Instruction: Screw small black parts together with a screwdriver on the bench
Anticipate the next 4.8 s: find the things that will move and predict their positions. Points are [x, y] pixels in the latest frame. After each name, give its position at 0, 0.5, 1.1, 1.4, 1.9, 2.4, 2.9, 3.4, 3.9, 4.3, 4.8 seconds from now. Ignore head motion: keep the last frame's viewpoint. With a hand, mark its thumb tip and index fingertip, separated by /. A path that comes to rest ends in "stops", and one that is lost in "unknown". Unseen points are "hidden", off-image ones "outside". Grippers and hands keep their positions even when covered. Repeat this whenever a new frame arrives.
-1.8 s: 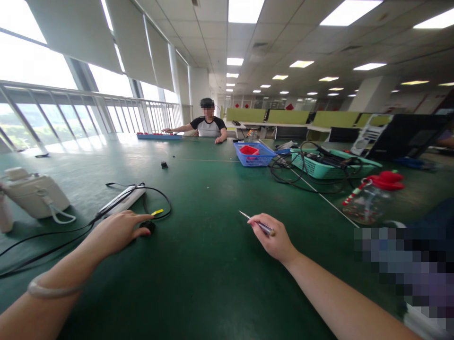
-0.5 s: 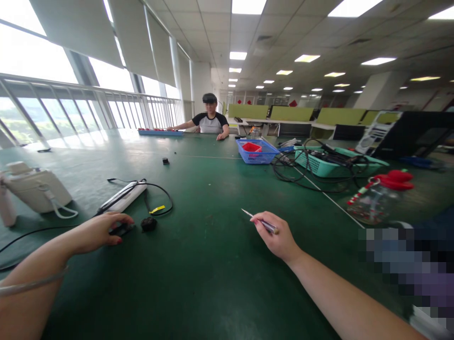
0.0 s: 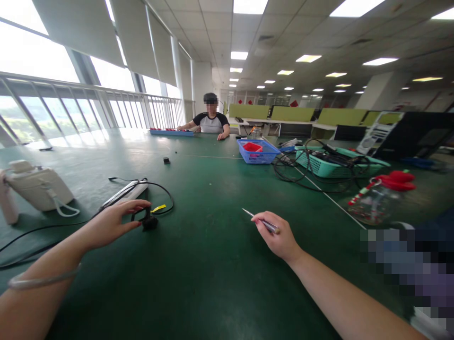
small silver screwdriver: [262, 222] [261, 222] [261, 222] [262, 223] [259, 225] [258, 227] [258, 234] [249, 246] [245, 247] [239, 248] [240, 245]
chunky black plastic housing: [150, 224] [151, 223] [149, 224] [151, 224] [164, 217] [228, 220] stops
flat black plastic cover: [140, 214] [149, 218] [148, 220] [149, 220] [162, 213] hidden hidden hidden hidden hidden hidden
left hand: [143, 222]/[149, 204] [147, 227]/[158, 211] [146, 227]/[159, 214] [150, 228]/[159, 213] [165, 218]/[170, 209] [229, 222]/[236, 212] [229, 222]/[230, 210] stops
right hand: [256, 222]/[251, 223] [255, 223]/[251, 225] [255, 223]/[250, 224] [255, 223]/[250, 225] [253, 226]/[248, 228] [253, 229]/[247, 227] [250, 235]/[249, 237] [243, 247]/[240, 246] [238, 250]/[236, 248] [233, 260]/[230, 245] [238, 247]/[231, 242]

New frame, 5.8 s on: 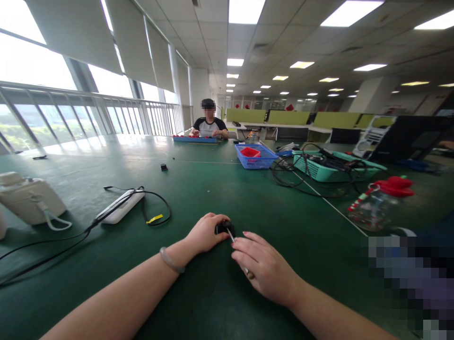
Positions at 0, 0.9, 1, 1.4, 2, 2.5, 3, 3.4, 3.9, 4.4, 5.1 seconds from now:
small silver screwdriver: [239, 254] [256, 231] [258, 233] [255, 229] [252, 241] [249, 242] [246, 245] [253, 238] [250, 237] [257, 225] [254, 221]
left hand: [227, 234]/[230, 221] [228, 235]/[231, 223] [228, 236]/[232, 223] [228, 237]/[232, 223] [230, 241]/[234, 225] [230, 244]/[234, 225] [231, 244]/[236, 225] [232, 243]/[236, 226] [231, 239]/[236, 225] [222, 223]/[225, 212] [235, 240]/[237, 227]
right hand: [243, 262]/[231, 258] [254, 235]/[249, 228] [254, 235]/[251, 227] [251, 228]/[252, 227] [249, 242]/[246, 237] [249, 245]/[243, 239] [242, 248]/[239, 243] [251, 241]/[246, 236] [250, 239]/[246, 235] [256, 229]/[253, 228] [254, 224]/[251, 221]

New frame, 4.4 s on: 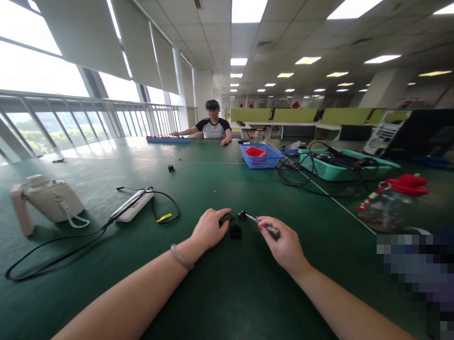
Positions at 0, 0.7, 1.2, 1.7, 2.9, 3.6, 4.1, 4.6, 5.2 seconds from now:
chunky black plastic housing: [236, 231] [235, 233] [223, 223] [228, 226] [213, 238] [148, 227] [147, 234] stops
flat black plastic cover: [226, 219] hidden hidden hidden hidden hidden [132, 241] stops
small black plastic insert: [243, 215] [243, 215] [243, 215] [235, 222] hidden hidden [136, 222] [135, 222] [137, 228]
left hand: [228, 221]/[231, 211] [241, 238]/[243, 226] [226, 228]/[229, 215] [235, 231]/[235, 215] [217, 241]/[219, 232] [158, 228]/[158, 220] [140, 221]/[138, 217] [139, 222]/[141, 209] [139, 225]/[143, 215]
right hand: [261, 227]/[259, 226] [260, 222]/[257, 220] [257, 225]/[253, 222] [256, 228]/[253, 227] [274, 207]/[273, 211] stops

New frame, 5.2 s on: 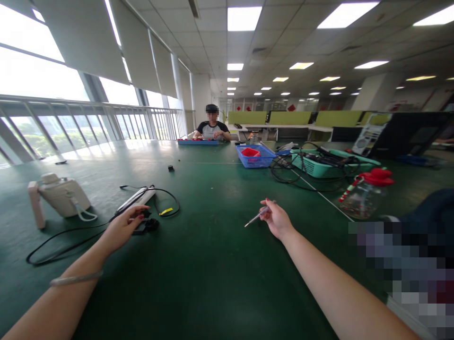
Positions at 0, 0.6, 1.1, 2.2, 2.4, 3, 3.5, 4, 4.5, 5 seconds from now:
flat black plastic cover: [139, 230] [139, 230] [139, 230] hidden hidden [140, 219] [152, 221] stops
left hand: [145, 216]/[148, 208] [144, 215]/[148, 210] [143, 214]/[147, 208] [157, 226]/[160, 216] [156, 230]/[158, 214] [140, 223]/[144, 207] [149, 227]/[157, 212] [148, 228]/[157, 215] stops

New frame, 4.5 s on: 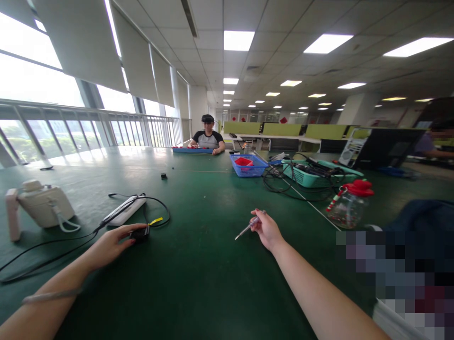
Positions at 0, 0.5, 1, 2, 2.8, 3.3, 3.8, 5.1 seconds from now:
small silver screwdriver: [250, 226] [251, 225] [250, 221] [245, 231] [234, 252] [232, 252] [232, 253] [234, 245]
chunky black plastic housing: [140, 235] [142, 236] [153, 230] [220, 228] stops
flat black plastic cover: [139, 231] [141, 233] [151, 227] hidden hidden hidden hidden hidden
left hand: [136, 240]/[145, 225] [137, 242]/[147, 226] [154, 236]/[158, 223] [222, 231]/[224, 216] [221, 232]/[226, 220] [221, 232]/[227, 221] [220, 230]/[227, 220] [225, 234]/[226, 223]
right hand: [255, 209]/[253, 213] [255, 209]/[253, 213] [254, 207]/[252, 212] [236, 232]/[239, 236] [227, 252]/[232, 256] [227, 252]/[231, 257] [226, 254]/[230, 257] [225, 247]/[227, 245]

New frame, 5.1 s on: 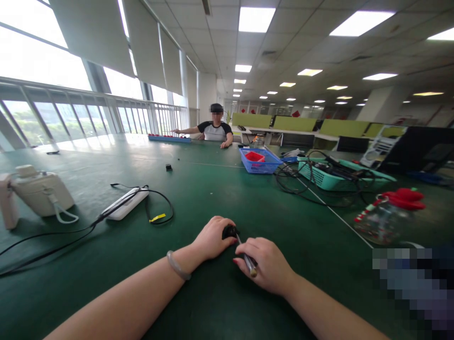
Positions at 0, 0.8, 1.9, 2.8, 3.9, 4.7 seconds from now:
small silver screwdriver: [247, 257] [248, 257] [251, 248] [255, 239] [254, 238] [251, 239]
right hand: [236, 259]/[238, 256] [244, 256]/[237, 254] [248, 248]/[238, 243] [250, 238]/[245, 237] [250, 237]/[244, 236] [249, 243]/[242, 240]

